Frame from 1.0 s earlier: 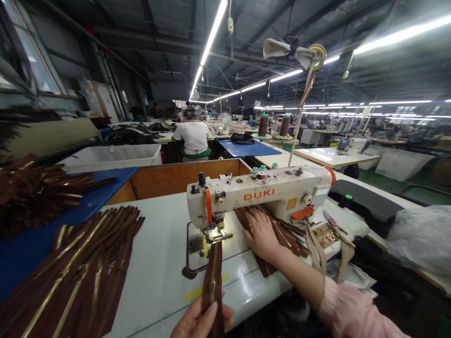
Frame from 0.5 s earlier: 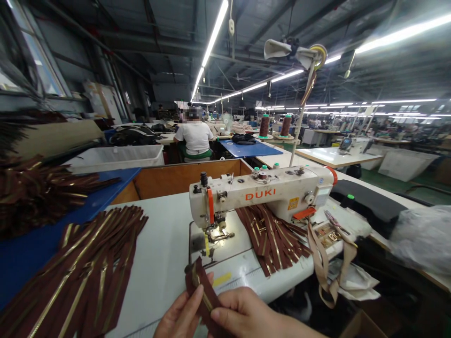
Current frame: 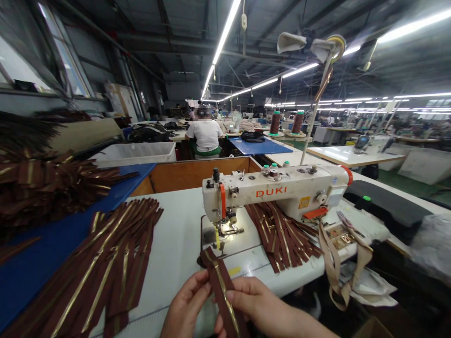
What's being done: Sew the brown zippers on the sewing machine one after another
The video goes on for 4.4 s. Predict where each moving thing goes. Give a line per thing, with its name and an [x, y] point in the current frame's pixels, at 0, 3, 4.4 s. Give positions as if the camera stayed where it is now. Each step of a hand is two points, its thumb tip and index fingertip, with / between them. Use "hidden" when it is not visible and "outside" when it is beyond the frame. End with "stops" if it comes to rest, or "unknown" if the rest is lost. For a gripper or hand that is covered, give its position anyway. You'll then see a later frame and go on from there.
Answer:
brown zipper with gold teeth: [225, 296] [193, 276] [214, 251]
left hand: [212, 280]/[212, 274] [191, 257]/[190, 256] [214, 249]/[218, 238]

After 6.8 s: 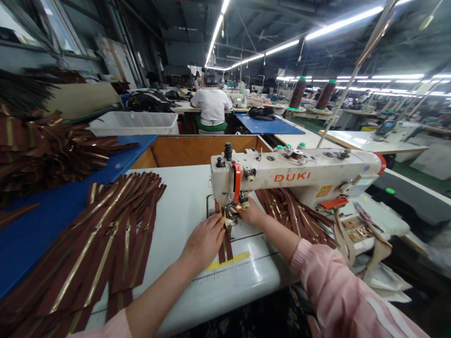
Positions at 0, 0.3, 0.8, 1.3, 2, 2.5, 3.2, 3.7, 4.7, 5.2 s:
left hand: [222, 228]/[227, 219] [223, 229]/[227, 220] [223, 230]/[227, 221] [227, 230]/[230, 221] [228, 230]/[231, 220] [231, 243]/[231, 227] [229, 265]/[237, 253] [226, 268]/[237, 257] [226, 265]/[238, 253] [227, 266]/[240, 254]

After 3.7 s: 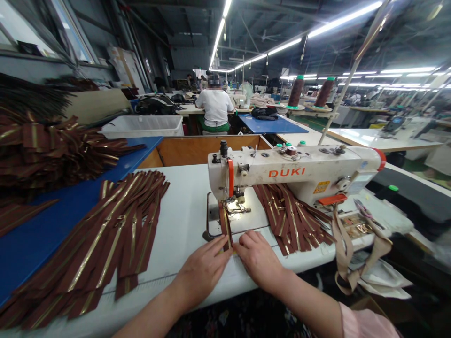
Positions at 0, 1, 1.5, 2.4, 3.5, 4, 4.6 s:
brown zipper with gold teeth: [225, 226] [226, 224] [225, 223] [223, 216] [223, 213] [222, 205] [221, 204]
left hand: [223, 259]/[234, 250] [223, 257]/[236, 246] [224, 257]/[237, 247] [226, 244]/[233, 237] [221, 236]/[228, 228] [220, 220]/[226, 214] [219, 217]/[226, 211]
right hand: [236, 252]/[233, 252] [237, 228]/[231, 228] [231, 229]/[232, 230] [229, 223]/[231, 225] [231, 230]/[231, 231] [229, 219]/[228, 221] [230, 218]/[230, 221]

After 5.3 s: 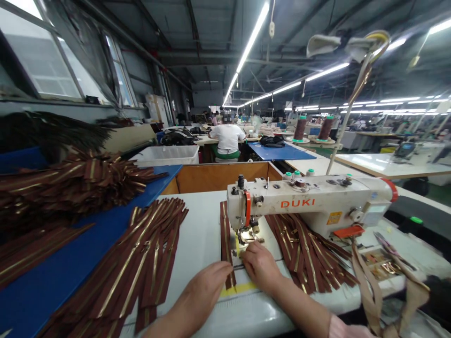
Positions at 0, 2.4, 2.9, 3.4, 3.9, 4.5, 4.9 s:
brown zipper with gold teeth: [226, 242] [189, 288] [184, 294] [183, 296] [183, 295] [184, 295] [182, 302]
left hand: [220, 280]/[236, 271] [227, 265]/[238, 264] [235, 260]/[239, 264] [234, 259]/[238, 262] [234, 260]/[238, 263] [233, 263]/[242, 261] [233, 266]/[242, 263]
right hand: [243, 259]/[240, 265] [233, 251]/[236, 255] [249, 255]/[243, 255] [245, 253]/[243, 255] stops

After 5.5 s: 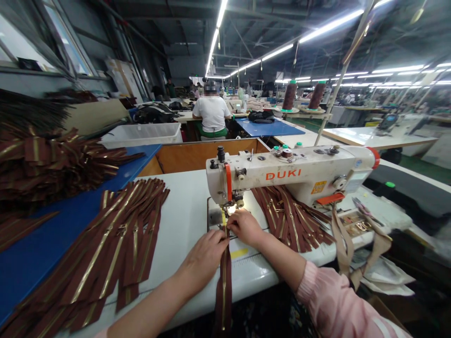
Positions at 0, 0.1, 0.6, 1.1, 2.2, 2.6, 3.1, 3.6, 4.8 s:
brown zipper with gold teeth: [225, 277] [224, 277] [225, 278] [226, 273] [229, 272] [230, 266] [232, 266] [232, 266] [237, 271]
left hand: [222, 247]/[231, 247] [219, 247]/[232, 242] [218, 249]/[232, 242] [220, 248]/[231, 240] [221, 238]/[230, 228] [223, 234]/[231, 223] [223, 229]/[232, 220] [224, 233]/[231, 225] [235, 282]/[247, 265]
right hand: [230, 226]/[227, 229] [230, 225]/[227, 228] [229, 224]/[227, 226] [234, 247]/[229, 246] [231, 242]/[231, 243] [231, 235]/[232, 239] [231, 231]/[231, 234] [231, 233]/[233, 236] [242, 249]/[235, 254]

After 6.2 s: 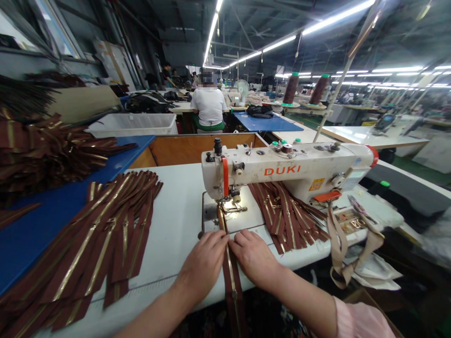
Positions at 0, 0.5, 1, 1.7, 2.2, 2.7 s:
brown zipper with gold teeth: [231, 272] [231, 276] [231, 274] [231, 270] [226, 263] [220, 250]
left hand: [222, 249]/[232, 242] [222, 247]/[233, 241] [221, 247]/[232, 242] [221, 250]/[231, 240] [220, 232]/[227, 224] [216, 228]/[224, 220]
right hand: [233, 251]/[230, 249] [236, 249]/[232, 249] [234, 252]/[233, 252] [233, 251]/[232, 250] [228, 231]/[230, 233] [225, 221]/[226, 222]

